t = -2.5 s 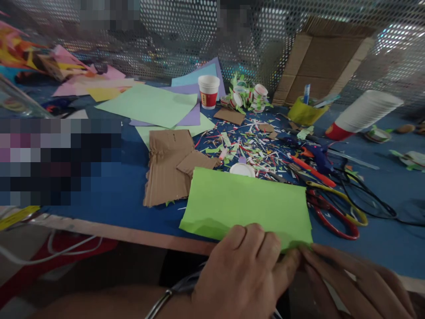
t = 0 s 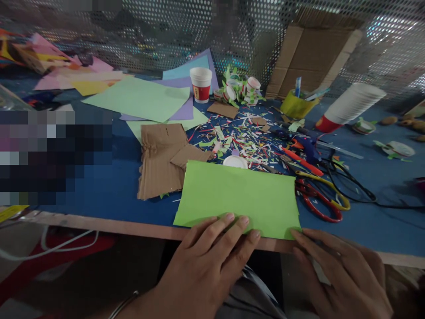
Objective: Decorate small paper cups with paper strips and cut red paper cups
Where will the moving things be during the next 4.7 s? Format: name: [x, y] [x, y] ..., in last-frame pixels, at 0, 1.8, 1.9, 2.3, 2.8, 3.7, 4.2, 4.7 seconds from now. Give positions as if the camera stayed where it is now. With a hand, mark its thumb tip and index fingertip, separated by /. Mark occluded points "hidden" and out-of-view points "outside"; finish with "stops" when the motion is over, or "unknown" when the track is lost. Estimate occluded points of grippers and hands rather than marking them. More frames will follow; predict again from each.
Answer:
bright green paper sheet: [238, 200] [279, 92] [293, 89] [321, 67] [277, 80] [210, 67] [210, 69] [228, 73]
small black thread snips: hidden hidden hidden [270, 171] [270, 171] [270, 171] [291, 160] [287, 140]
left hand: [244, 266]/[260, 235] [277, 136]/[279, 136] [278, 144]/[275, 149] [261, 135]/[223, 62] [225, 107]/[172, 26] [224, 89]/[229, 96] [217, 90]/[222, 95] [219, 96]/[240, 109]

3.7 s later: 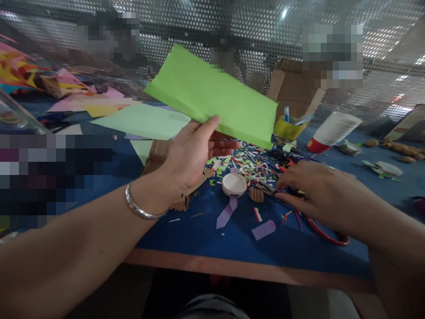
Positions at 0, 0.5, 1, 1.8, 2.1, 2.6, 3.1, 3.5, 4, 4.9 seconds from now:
bright green paper sheet: [212, 97] [212, 99] [228, 102] [230, 118] [229, 117] [228, 116] [228, 115] stops
small black thread snips: [270, 190] [289, 178] [283, 159] [279, 171] stops
left hand: [225, 115]/[228, 120] [218, 115]/[222, 119] [220, 120]/[238, 131] [235, 135]/[241, 135] [233, 136]/[238, 137] [233, 136]/[238, 138] [233, 138]/[237, 139] [234, 138]/[239, 139] [237, 140]/[240, 141] [239, 141]/[245, 138]
right hand: [277, 194]/[280, 194] [288, 183]/[292, 185] [280, 172]/[287, 164] [273, 179]/[269, 161] [274, 178]/[269, 160] [278, 178]/[271, 162] [278, 178]/[271, 163] [279, 177]/[270, 164] [277, 179]/[272, 165] [279, 177]/[274, 167]

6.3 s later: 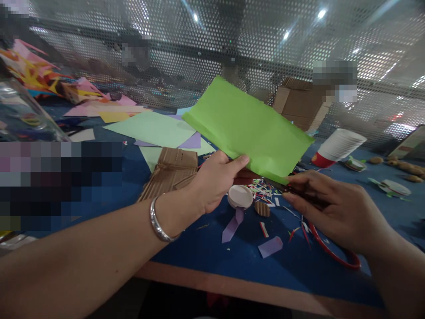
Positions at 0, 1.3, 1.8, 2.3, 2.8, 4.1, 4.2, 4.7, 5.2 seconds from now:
bright green paper sheet: [247, 128] [254, 132] [237, 125] [239, 128] [237, 138] [240, 136] [237, 128] [286, 130] [270, 139]
small black thread snips: [288, 187] [289, 190] [279, 186] [288, 167] [285, 167] [318, 152] [329, 147] [302, 153] [284, 168]
left hand: [251, 157]/[256, 152] [256, 161]/[260, 156] [244, 147]/[246, 147] [253, 154]/[253, 149] [267, 167]/[271, 161] [227, 139]/[209, 119] [226, 137]/[194, 112] [251, 155]/[240, 135] [262, 175]/[251, 142]
right hand: [286, 195]/[285, 188] [284, 196]/[282, 188] [281, 198]/[277, 180] [285, 181]/[288, 165] [271, 171]/[272, 170] [302, 154]/[306, 146] [306, 148]/[304, 152] [287, 156]/[292, 173] [272, 169]/[286, 186]

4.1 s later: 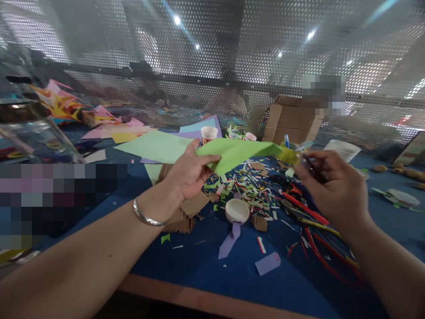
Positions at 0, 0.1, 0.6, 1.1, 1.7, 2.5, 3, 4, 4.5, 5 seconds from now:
bright green paper sheet: [236, 152] [232, 146] [276, 148] [261, 157] [258, 152] [201, 141] [196, 139] [209, 152] [210, 147] [210, 146]
small black thread snips: [309, 166] [318, 162] [293, 168] [276, 182] [273, 185] [254, 196] [255, 198] [269, 191] stops
left hand: [223, 157]/[208, 138] [222, 155]/[194, 133] [245, 171]/[236, 152] [254, 190]/[244, 159] [271, 200]/[263, 171] [229, 141]/[220, 146] [228, 142]/[215, 140] [243, 165]/[236, 163] [245, 169]/[240, 164] [247, 170]/[237, 159]
right hand: [295, 168]/[298, 160] [297, 163]/[297, 166] [279, 171]/[286, 187] [265, 184]/[279, 200] [264, 186]/[274, 200] [256, 189]/[252, 213] [252, 189]/[253, 214] [268, 176]/[261, 207] [268, 175]/[262, 207] [268, 177]/[269, 210]

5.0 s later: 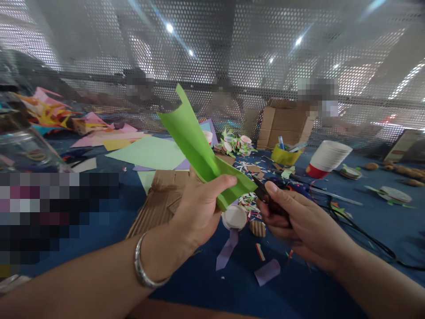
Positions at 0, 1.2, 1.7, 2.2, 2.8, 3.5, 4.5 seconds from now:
bright green paper sheet: [203, 152] [212, 159] [215, 161] [212, 160] [209, 159] [207, 159] [209, 162]
small black thread snips: [266, 196] [264, 195] [265, 197] [264, 196] [260, 186] [266, 191] [265, 189]
right hand: [264, 182]/[266, 216] [261, 182]/[265, 214] [261, 182]/[267, 215] [259, 182]/[262, 213] [260, 186]/[260, 206] [256, 198]/[266, 200] [256, 197]/[266, 197]

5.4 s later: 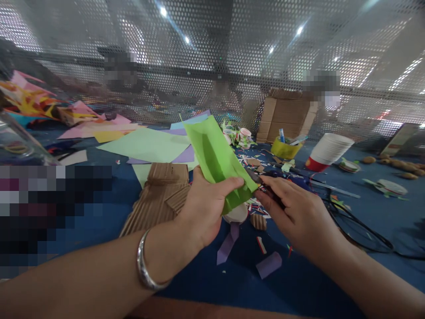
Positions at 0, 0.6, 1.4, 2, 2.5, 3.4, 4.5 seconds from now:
bright green paper sheet: [219, 162] [222, 167] [222, 167] [222, 168] [219, 159] [213, 140] [222, 160]
right hand: [258, 192]/[255, 180] [261, 191]/[257, 177] [261, 189]/[256, 177] [261, 188]/[256, 176] [260, 184]/[259, 180] [267, 184]/[257, 200] [264, 178]/[265, 202]

